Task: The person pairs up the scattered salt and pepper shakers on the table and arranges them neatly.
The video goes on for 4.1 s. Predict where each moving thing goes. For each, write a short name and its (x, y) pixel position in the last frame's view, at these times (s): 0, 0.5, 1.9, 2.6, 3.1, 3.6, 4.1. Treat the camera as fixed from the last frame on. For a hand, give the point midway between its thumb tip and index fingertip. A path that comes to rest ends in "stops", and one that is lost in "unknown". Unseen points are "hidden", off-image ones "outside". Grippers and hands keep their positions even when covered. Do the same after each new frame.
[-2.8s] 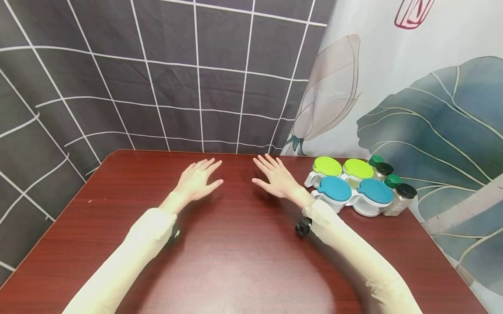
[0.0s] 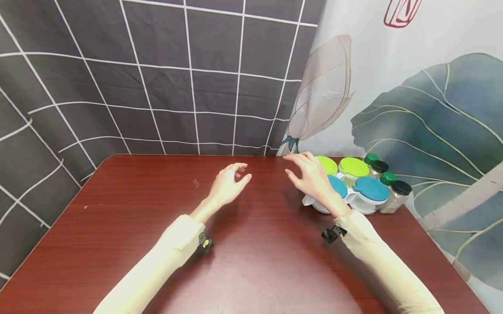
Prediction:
left hand: (252, 170) (262, 170) (287, 173) (298, 174) (304, 174) (308, 174) (309, 175)
right hand: (289, 164) (300, 166) (337, 165) (351, 167) (359, 172) (370, 173) (376, 174)

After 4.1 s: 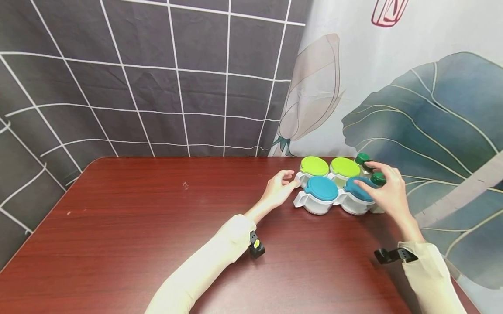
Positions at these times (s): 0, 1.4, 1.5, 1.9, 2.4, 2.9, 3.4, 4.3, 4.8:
left hand: (300, 176) (308, 185) (308, 185) (311, 186) (313, 188) (313, 189) (312, 190) (309, 192) (306, 193)
right hand: (367, 174) (387, 178) (388, 177) (391, 178) (394, 181) (394, 184) (394, 186) (396, 191) (395, 196)

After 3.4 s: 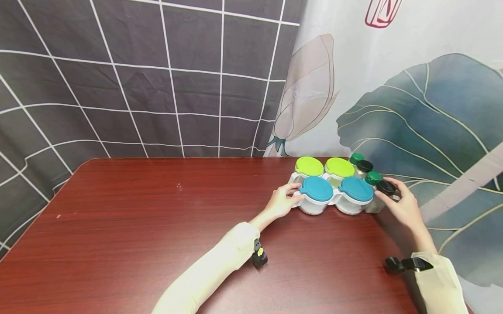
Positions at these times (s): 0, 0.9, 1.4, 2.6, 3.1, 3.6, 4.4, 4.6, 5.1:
white seasoning pot with blue lid: (315, 194) (315, 195) (313, 195) (312, 196) (312, 197) (310, 199) (306, 199) stops
left hand: (307, 190) (304, 192) (302, 193) (300, 193) (299, 193) (298, 194) (292, 195) (291, 195) (288, 195)
right hand: (388, 185) (390, 191) (389, 195) stops

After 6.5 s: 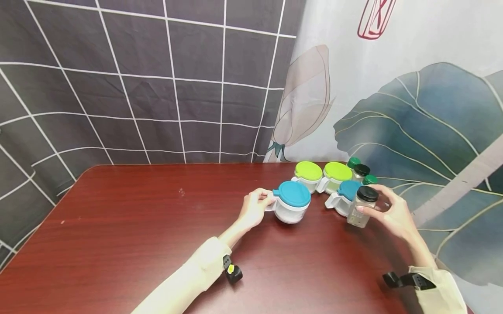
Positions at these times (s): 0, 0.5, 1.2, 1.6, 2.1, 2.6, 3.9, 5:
white seasoning pot with blue lid: (292, 201) (285, 201) (280, 198) (277, 196) (273, 196) (269, 196) (254, 196) (236, 192)
glass shaker with black cap: (362, 207) (353, 206) (337, 202) (330, 200) (323, 199) (317, 197) (297, 195) (278, 190)
left hand: (277, 197) (271, 197) (266, 195) (264, 194) (259, 194) (255, 193) (241, 195) (221, 193)
right hand: (368, 198) (358, 198) (341, 195) (334, 193) (327, 191) (321, 190) (300, 189) (281, 185)

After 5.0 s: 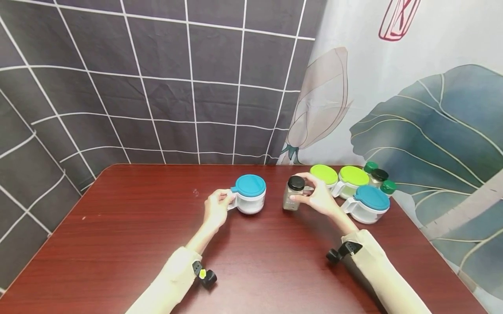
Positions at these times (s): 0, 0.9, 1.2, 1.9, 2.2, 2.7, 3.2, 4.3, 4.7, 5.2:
white seasoning pot with blue lid: (250, 194) (233, 189) (229, 187) (215, 183) (211, 182) (207, 184) (205, 185) (205, 185) (205, 184) (198, 181)
glass shaker with black cap: (293, 193) (277, 189) (271, 187) (255, 182) (248, 180) (242, 182) (236, 184) (231, 184) (227, 181) (220, 178)
left hand: (235, 195) (219, 192) (214, 189) (199, 186) (197, 185) (192, 187) (191, 188) (191, 189) (190, 188) (184, 184)
right hand: (296, 188) (279, 184) (273, 183) (255, 178) (249, 176) (243, 177) (236, 178) (232, 179) (228, 177) (221, 174)

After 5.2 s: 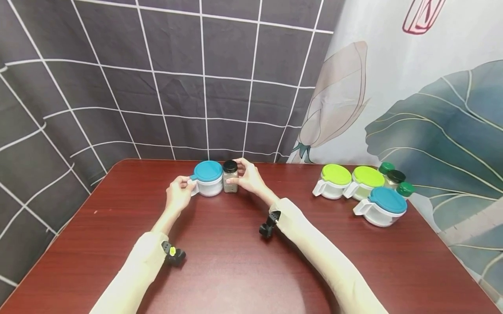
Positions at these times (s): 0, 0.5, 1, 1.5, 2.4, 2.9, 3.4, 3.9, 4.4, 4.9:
left hand: (194, 181) (188, 180) (187, 180) (187, 181) (185, 177) (182, 170) (190, 168) (206, 170) (217, 171) (230, 172)
right hand: (231, 172) (226, 170) (224, 170) (224, 170) (223, 169) (223, 166) (228, 164) (237, 164) (246, 166) (259, 165)

